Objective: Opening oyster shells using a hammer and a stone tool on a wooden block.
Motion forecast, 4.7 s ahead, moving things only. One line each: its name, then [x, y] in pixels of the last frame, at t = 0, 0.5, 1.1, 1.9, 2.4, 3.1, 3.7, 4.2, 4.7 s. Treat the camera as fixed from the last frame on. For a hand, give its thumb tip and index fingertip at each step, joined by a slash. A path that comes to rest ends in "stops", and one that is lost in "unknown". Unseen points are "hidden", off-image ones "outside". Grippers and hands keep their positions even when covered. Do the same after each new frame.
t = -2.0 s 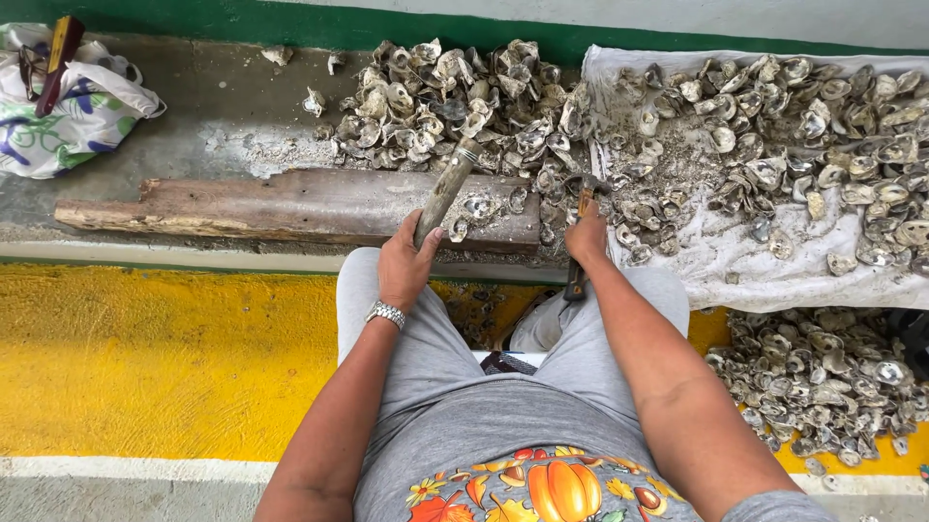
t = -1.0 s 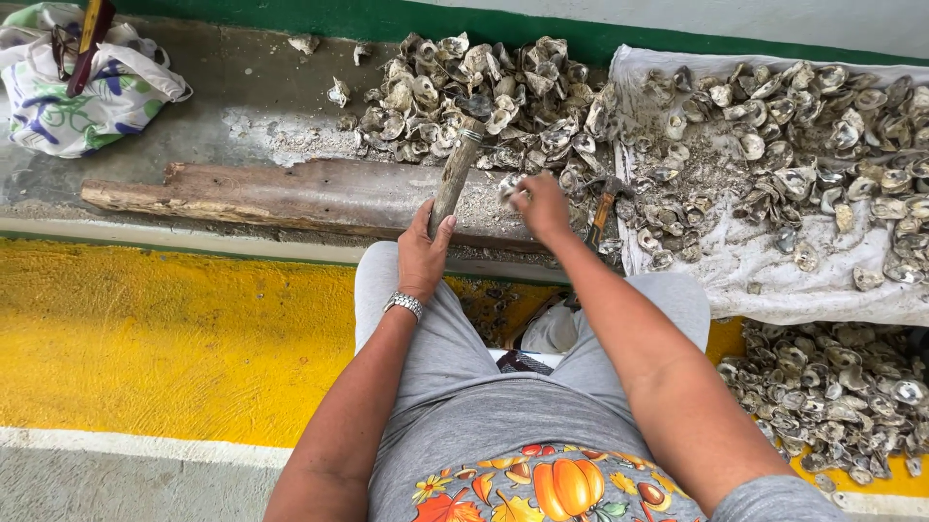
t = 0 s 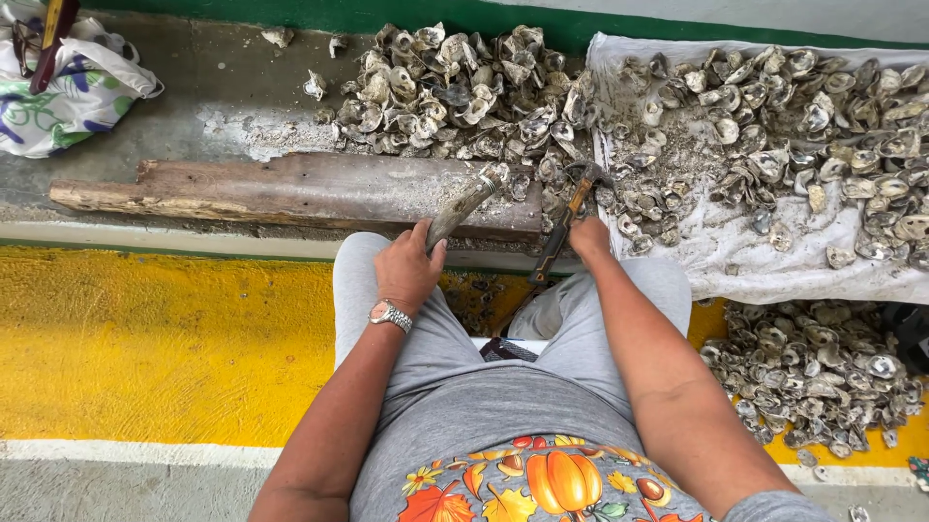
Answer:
claw hammer with orange and black handle: [570, 212] [596, 195] [544, 196] [589, 194] [583, 198] stops
gray stick tool with metal spike: [460, 207] [459, 210] [461, 210] [456, 204] [452, 193] [447, 189] [450, 187] [455, 197] [462, 202]
right hand: [571, 221]/[576, 230] [578, 205]/[594, 202] [541, 241]/[541, 211] [575, 215]/[589, 194] [509, 201]/[510, 185] [536, 192]/[527, 186] [523, 205]/[520, 202] [501, 209]/[515, 212] [518, 201]/[527, 197]

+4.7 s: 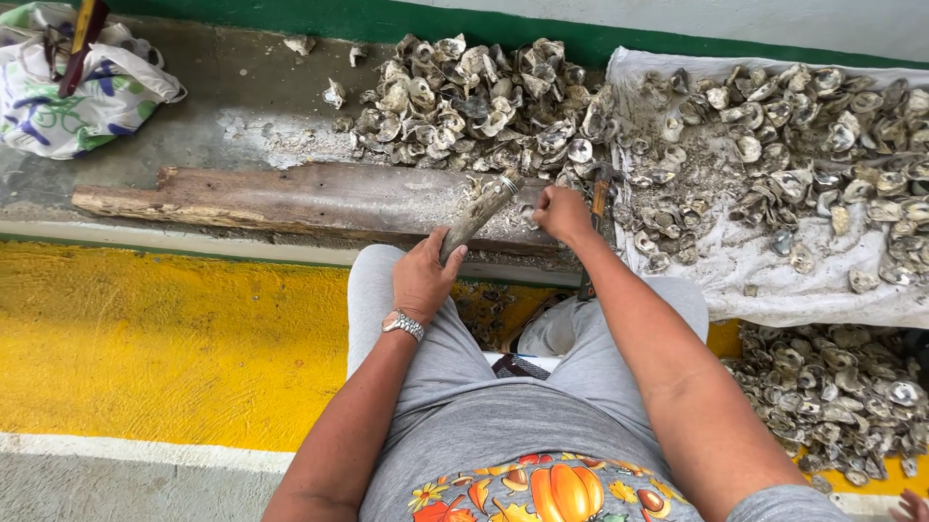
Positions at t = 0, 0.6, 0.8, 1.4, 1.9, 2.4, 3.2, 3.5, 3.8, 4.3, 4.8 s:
claw hammer with orange and black handle: [598, 212] [602, 216] [603, 197] [570, 218] [614, 199] [611, 207] stops
gray stick tool with metal spike: [478, 215] [492, 226] [498, 222] [495, 225] [494, 219] [493, 207] [462, 186] [459, 189] [470, 179] [471, 182] [476, 186]
left hand: [462, 247]/[446, 227] [477, 251]/[463, 231] [479, 252]/[464, 231] [478, 251]/[465, 232] [480, 250]/[464, 229] [476, 245]/[459, 224] [458, 230]/[441, 214] [457, 228]/[438, 212] [466, 222]/[448, 207] stops
right hand: [533, 213]/[542, 209] [589, 234]/[606, 231] [596, 227]/[598, 223] [575, 246]/[579, 221] [599, 211]/[619, 198] [557, 219]/[556, 198] [505, 229]/[503, 215] [466, 212]/[472, 191] [491, 264]/[491, 235] [521, 236]/[533, 206] [519, 250]/[518, 233]

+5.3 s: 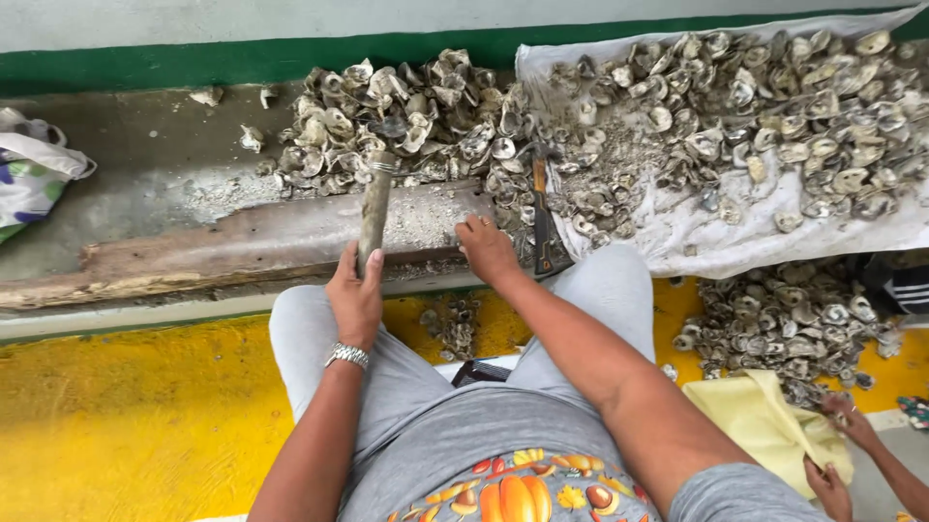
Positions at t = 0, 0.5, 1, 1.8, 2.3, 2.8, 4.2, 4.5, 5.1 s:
claw hammer with orange and black handle: [540, 196] [540, 196] [540, 196] [540, 196] [540, 196] [537, 200] [455, 243] [457, 243] [456, 252]
gray stick tool with metal spike: [374, 210] [384, 214] [380, 210] [363, 215] [363, 232] stops
rough gray and white oyster shell: hidden [496, 149] [517, 131] [449, 224] [434, 237] stops
left hand: [375, 250]/[353, 237] [385, 255]/[366, 242] [384, 248]/[368, 239] [370, 244]/[348, 226] [418, 241]/[422, 235] [411, 237]/[414, 232] [412, 238]/[412, 235] stops
right hand: [463, 248]/[461, 231] [503, 151]/[504, 146] [516, 140]/[518, 130] [467, 221]/[459, 226] [494, 222]/[499, 226] [530, 214]/[539, 214] [455, 253]/[461, 246] stops

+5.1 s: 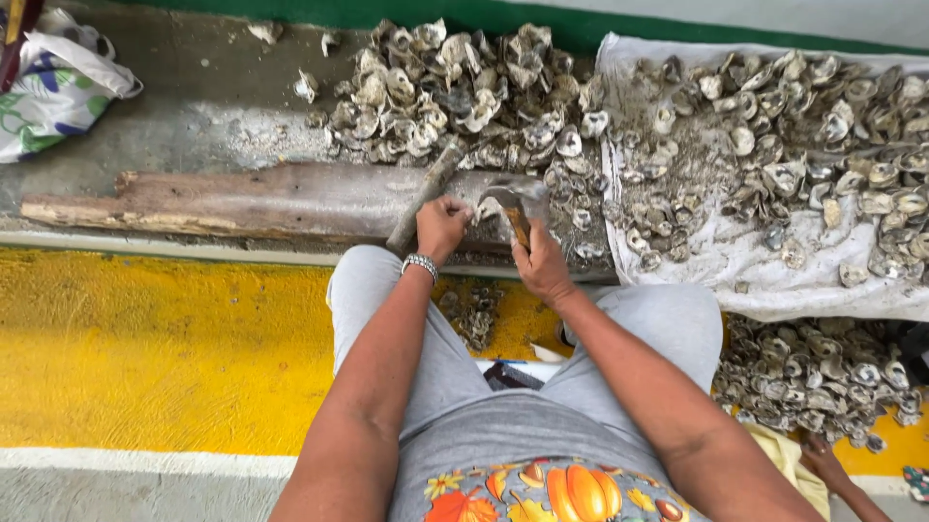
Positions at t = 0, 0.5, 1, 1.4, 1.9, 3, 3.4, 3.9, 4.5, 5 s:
claw hammer with orange and black handle: [521, 232] [516, 237] [509, 237] [508, 237] [516, 241] [506, 246] [542, 225] [540, 234] [534, 266] [542, 254]
rough gray and white oyster shell: [486, 210] [481, 211] [472, 212] [473, 214] [481, 216] [487, 207] [486, 204] [481, 204] [482, 191] [495, 206]
left hand: [469, 211]/[466, 214] [468, 210]/[469, 211] [467, 212]/[465, 213] [467, 214]/[466, 216] [470, 219]/[472, 215] [482, 230]/[469, 196] [477, 215]/[490, 188] [468, 214]/[473, 192] [470, 204]/[471, 182] [487, 223]/[467, 228]
right hand: [514, 239]/[520, 220] [510, 243]/[517, 240] [507, 244]/[516, 239] [509, 245]/[515, 239] [509, 246]/[517, 233] [494, 239]/[496, 248] [531, 225]/[540, 235] [531, 235]/[536, 244] [526, 271]/[526, 274] [530, 252]/[535, 257]

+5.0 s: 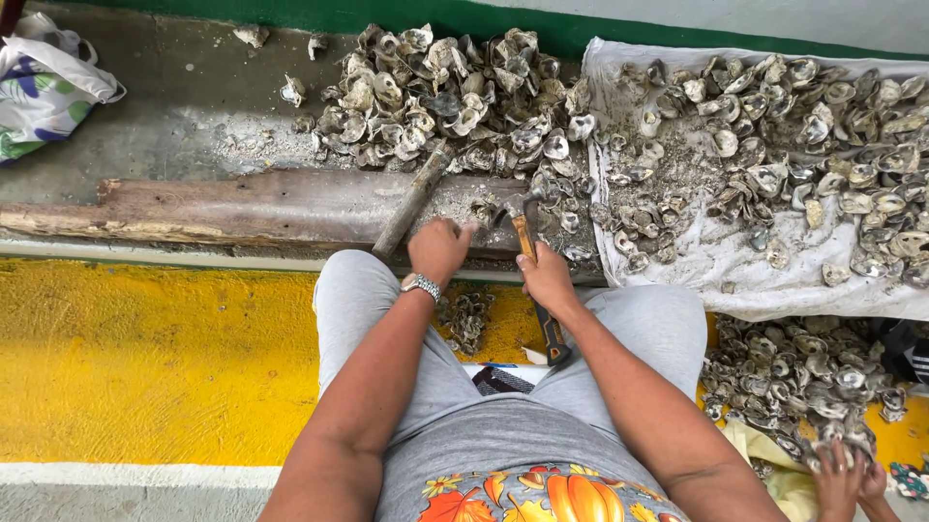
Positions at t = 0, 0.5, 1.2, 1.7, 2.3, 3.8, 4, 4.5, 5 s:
claw hammer with orange and black handle: [530, 258] [527, 267] [521, 238] [519, 245] [540, 241] [531, 243] [534, 242] [541, 238] [532, 241]
gray stick tool with metal spike: [414, 200] [414, 200] [414, 200] [414, 200] [414, 200] [450, 239] [455, 235] [475, 226] [469, 229]
left hand: [475, 228]/[455, 234] [476, 213]/[474, 206] [459, 221]/[463, 206] [458, 215]/[462, 200] [463, 217]/[477, 215] [441, 282]/[425, 264] [446, 280]/[428, 261] [459, 269]/[442, 259] [458, 260]/[439, 256]
right hand: [518, 256]/[524, 262] [519, 272]/[515, 273] [510, 242]/[517, 244] [514, 253]/[523, 249] [532, 246]/[535, 253] [520, 242]/[511, 223] [523, 243]/[513, 225] [532, 232]/[522, 214] [521, 235]/[527, 239]

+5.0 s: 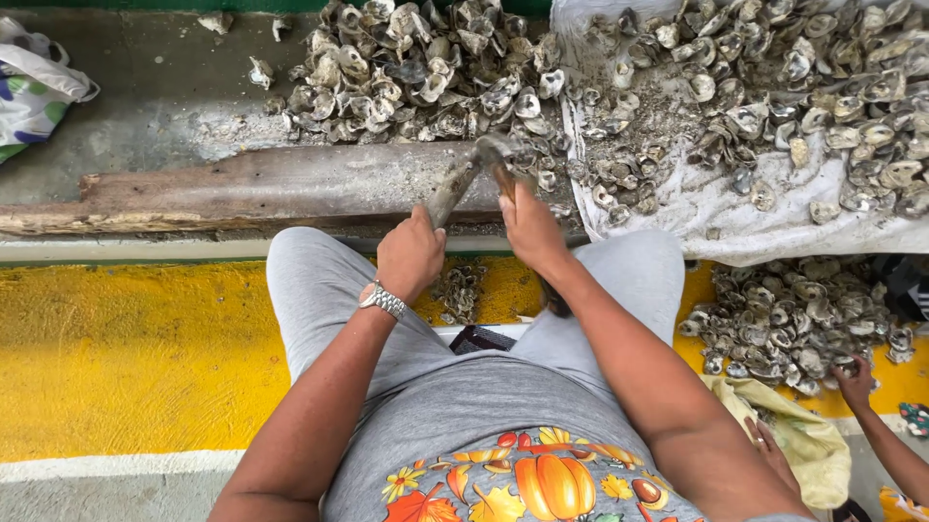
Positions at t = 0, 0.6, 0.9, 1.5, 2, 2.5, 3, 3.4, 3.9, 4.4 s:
claw hammer with orange and black handle: [514, 200] [537, 186] [553, 185] stops
gray stick tool with metal spike: [449, 193] [426, 189] [401, 192] [404, 192] [442, 227] [422, 203] [419, 191] [413, 179] [404, 167] [389, 138]
rough gray and white oyster shell: hidden [477, 183] [477, 183] [491, 175] [488, 219] [723, 207] hidden hidden hidden hidden
round white oyster shell: [527, 104] [527, 104] [527, 104] [527, 104] [527, 104] [527, 104] [527, 104] [527, 104] [534, 86] [549, 115]
left hand: [440, 226]/[422, 224] [425, 226]/[410, 224] [406, 212]/[411, 225] [412, 212]/[416, 223] [435, 249]/[431, 255] [426, 223]/[427, 232] [421, 215]/[425, 227] [417, 207]/[423, 221] [415, 204]/[415, 205] [403, 189]/[372, 166]
right hand: [503, 196]/[510, 199] [528, 177]/[528, 182] [548, 194]/[567, 165] [502, 188]/[504, 171] [501, 225]/[502, 218] [733, 217]/[732, 209] [744, 263]/[747, 255] [589, 164]/[591, 162] [535, 105]/[547, 89] [559, 117]/[547, 111]

